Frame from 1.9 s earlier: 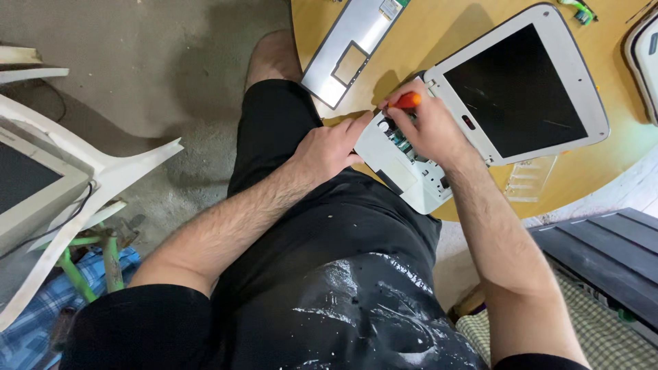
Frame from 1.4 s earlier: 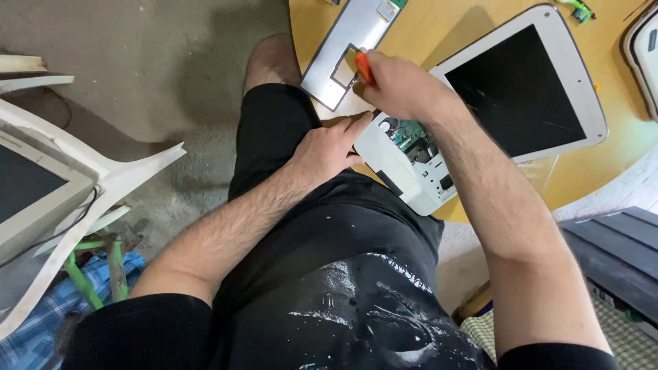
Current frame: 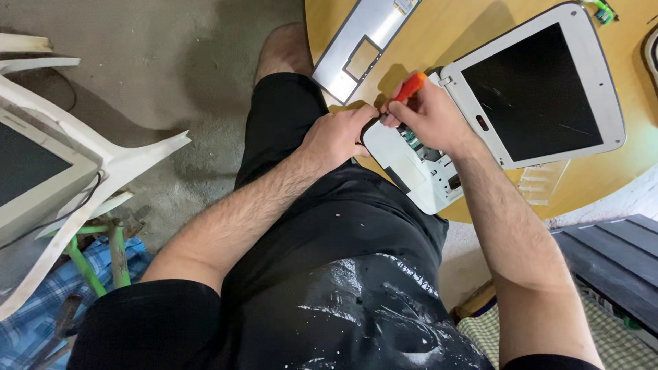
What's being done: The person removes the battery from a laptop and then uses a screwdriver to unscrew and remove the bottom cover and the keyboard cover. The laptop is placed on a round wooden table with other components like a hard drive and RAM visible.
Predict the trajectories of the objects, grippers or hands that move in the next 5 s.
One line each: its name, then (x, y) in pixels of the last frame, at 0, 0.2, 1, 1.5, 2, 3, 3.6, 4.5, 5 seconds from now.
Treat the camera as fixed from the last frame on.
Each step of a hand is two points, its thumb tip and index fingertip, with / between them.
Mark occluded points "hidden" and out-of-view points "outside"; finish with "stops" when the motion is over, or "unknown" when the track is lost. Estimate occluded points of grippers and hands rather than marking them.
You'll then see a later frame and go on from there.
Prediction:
white laptop: (483, 121) (484, 123) (486, 121) (489, 120) (490, 122) (480, 120) (482, 116) (461, 104) (457, 106)
orange screwdriver: (405, 91) (403, 93) (371, 97) (368, 92) (485, 179) (443, 162) (500, 236) (527, 219) (509, 219)
white laptop palm-rest cover: (417, 166) (418, 166) (422, 165) (424, 159) (434, 154) (441, 150) (447, 154) (471, 157) (465, 159)
left hand: (369, 153)/(377, 114) (372, 153)/(376, 114) (373, 154)/(362, 120) (373, 150)/(362, 125) (374, 149)/(399, 135) (389, 170)/(426, 155) (415, 188)/(446, 167) (464, 199)/(481, 160) (457, 200)/(480, 158)
right hand: (390, 112)/(390, 104) (388, 110)/(387, 101) (366, 114)/(376, 109) (368, 105)/(372, 106) (463, 173)/(468, 172) (450, 179)/(454, 177) (494, 229)/(485, 225) (521, 214)/(511, 210) (499, 203)/(506, 205)

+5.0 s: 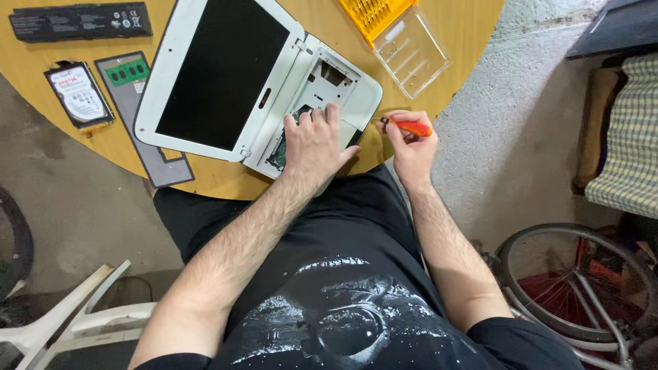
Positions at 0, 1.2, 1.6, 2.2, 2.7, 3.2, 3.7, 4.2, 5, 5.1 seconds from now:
white laptop: (263, 100) (263, 99) (263, 99) (262, 99) (262, 100) (260, 100) (262, 99) (263, 95) (242, 94) (245, 94)
orange screwdriver: (409, 126) (399, 137) (392, 128) (404, 127) (387, 132) (368, 179) (358, 166) (353, 168) (382, 123) (366, 122)
white laptop palm-rest cover: (321, 121) (322, 117) (320, 117) (320, 118) (320, 119) (319, 116) (323, 112) (324, 108) (278, 139) (278, 140)
left hand: (356, 152)/(328, 110) (356, 150)/(330, 112) (355, 151)/(331, 111) (355, 148)/(330, 112) (356, 145)/(332, 112) (360, 141)/(331, 112) (363, 135)/(335, 108) (363, 129)/(336, 101) (302, 176)/(296, 139) (295, 181)/(291, 144)
right hand: (387, 122)/(394, 118) (377, 130)/(385, 129) (370, 125)/(373, 123) (387, 126)/(393, 117) (381, 133)/(377, 119) (361, 185)/(363, 180) (360, 176)/(358, 170) (358, 179)/(361, 174) (361, 124)/(361, 109) (345, 127)/(347, 111)

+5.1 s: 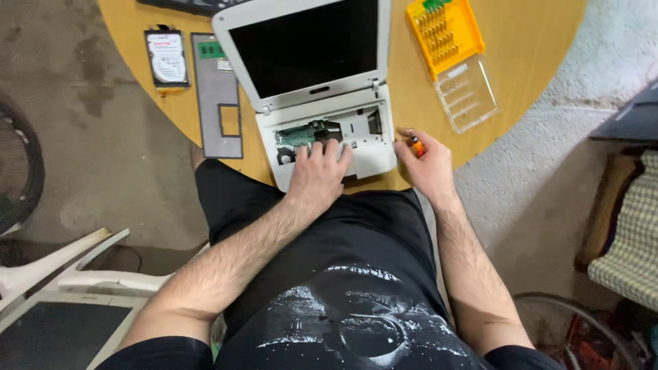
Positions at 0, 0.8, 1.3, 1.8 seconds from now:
orange screwdriver: (416, 145) (403, 156) (415, 164) hidden
white laptop palm-rest cover: (331, 142) (326, 144) (330, 147) (341, 175)
left hand: (335, 184)/(344, 148) (274, 165)/(257, 144) (263, 168)/(256, 146) (266, 176)/(262, 173)
right hand: (396, 144)/(401, 131) (385, 161)/(392, 152) (390, 169)/(395, 157) (403, 171)/(411, 163)

